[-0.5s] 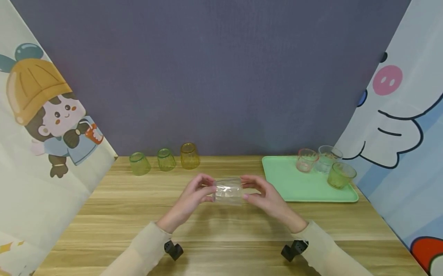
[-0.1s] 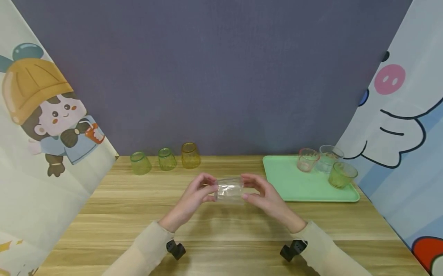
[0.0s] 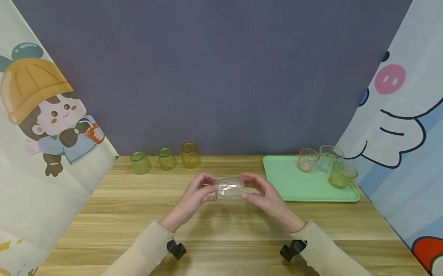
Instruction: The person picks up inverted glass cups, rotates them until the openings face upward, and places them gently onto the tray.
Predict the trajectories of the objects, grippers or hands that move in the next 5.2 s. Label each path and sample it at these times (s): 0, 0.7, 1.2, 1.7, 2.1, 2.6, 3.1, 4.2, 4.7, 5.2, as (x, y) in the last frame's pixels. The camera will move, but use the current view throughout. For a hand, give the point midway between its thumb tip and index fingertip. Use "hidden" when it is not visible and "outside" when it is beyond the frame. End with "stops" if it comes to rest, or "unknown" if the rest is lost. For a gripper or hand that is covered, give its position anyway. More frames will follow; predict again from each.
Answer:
clear glass cup: (230, 190) (232, 189) (241, 186) (251, 189) (258, 191) (268, 192) (277, 188) (296, 183) (304, 180) (309, 179)
left hand: (219, 185) (221, 184) (221, 184) (219, 183) (217, 181) (207, 173) (207, 169) (200, 158) (195, 155) (194, 150)
right hand: (244, 186) (245, 185) (254, 182) (260, 182) (265, 184) (271, 185) (278, 183) (296, 176) (304, 172) (308, 168)

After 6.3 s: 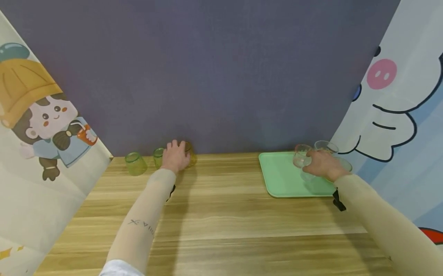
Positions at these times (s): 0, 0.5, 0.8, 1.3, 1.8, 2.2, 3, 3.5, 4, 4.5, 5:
tall amber glass cup: (190, 154) (190, 154) (190, 154) (190, 154) (190, 154) (193, 158) (192, 161) (190, 165) (191, 169) (194, 170) (202, 174)
left hand: (187, 148) (189, 149) (188, 149) (187, 148) (190, 147) (193, 148) (195, 150) (193, 153) (192, 158) (197, 161) (200, 163)
right hand: (308, 161) (308, 161) (308, 161) (308, 160) (307, 160) (308, 160) (309, 160) (310, 161) (305, 162) (298, 166) (291, 173)

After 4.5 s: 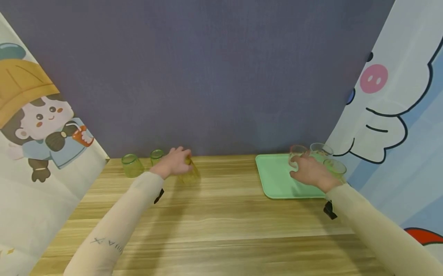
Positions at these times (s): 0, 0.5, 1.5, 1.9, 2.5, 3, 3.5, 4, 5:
tall amber glass cup: (190, 170) (194, 173) (200, 175) (204, 176) (209, 177) (212, 178) (217, 179) (222, 180) (229, 181)
left hand: (193, 163) (196, 164) (198, 167) (202, 169) (205, 170) (206, 171) (210, 172) (212, 172) (218, 174)
right hand: (293, 167) (287, 175) (271, 181) (267, 180) (261, 181) (256, 180) (255, 178) (250, 177) (247, 178)

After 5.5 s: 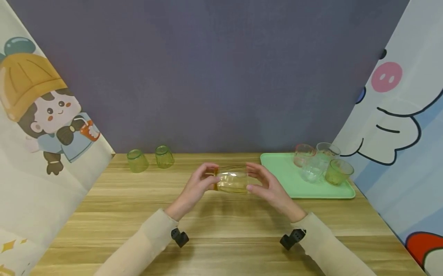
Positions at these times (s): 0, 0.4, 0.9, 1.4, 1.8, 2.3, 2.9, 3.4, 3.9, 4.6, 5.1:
tall amber glass cup: (232, 179) (232, 179) (232, 179) (234, 177) (236, 177) (245, 177) (249, 181) (253, 181) (256, 182) (260, 182) (265, 179)
left hand: (221, 173) (221, 172) (221, 173) (223, 172) (223, 173) (208, 166) (199, 161) (188, 155) (181, 152) (173, 150) (170, 153)
right hand: (249, 176) (248, 174) (246, 173) (248, 171) (248, 171) (253, 171) (254, 175) (256, 176) (257, 178) (263, 176) (268, 174)

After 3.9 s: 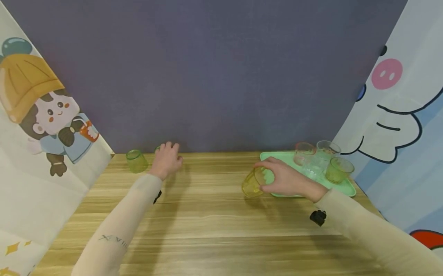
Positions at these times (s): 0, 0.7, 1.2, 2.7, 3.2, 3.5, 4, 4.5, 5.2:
tall amber glass cup: (256, 182) (261, 181) (266, 179) (272, 175) (278, 169) (281, 165) (281, 153) (280, 150) (280, 148)
left hand: (180, 152) (172, 150) (169, 152) (174, 153) (174, 156) (174, 157) (177, 154) stops
right hand: (258, 177) (264, 175) (268, 173) (274, 169) (281, 163) (283, 159) (282, 147) (281, 144) (281, 143)

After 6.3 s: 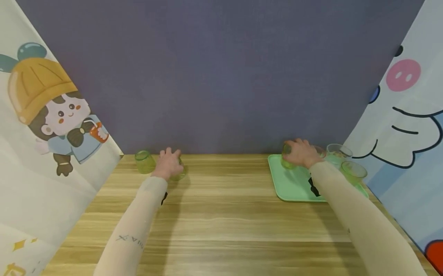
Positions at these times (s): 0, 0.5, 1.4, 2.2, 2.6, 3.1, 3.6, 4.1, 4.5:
tall amber glass cup: (289, 156) (290, 156) (289, 171) stops
green glass cup: (178, 169) (178, 170) (174, 176) (175, 178) (179, 179) (184, 181) (188, 182) (193, 185) (199, 190)
left hand: (183, 159) (182, 159) (178, 165) (176, 167) (179, 167) (183, 171) (185, 173) (189, 176) (193, 181)
right hand: (287, 149) (287, 147) (292, 163) (291, 173) (289, 177) (286, 184) (278, 187) (269, 192) (266, 193)

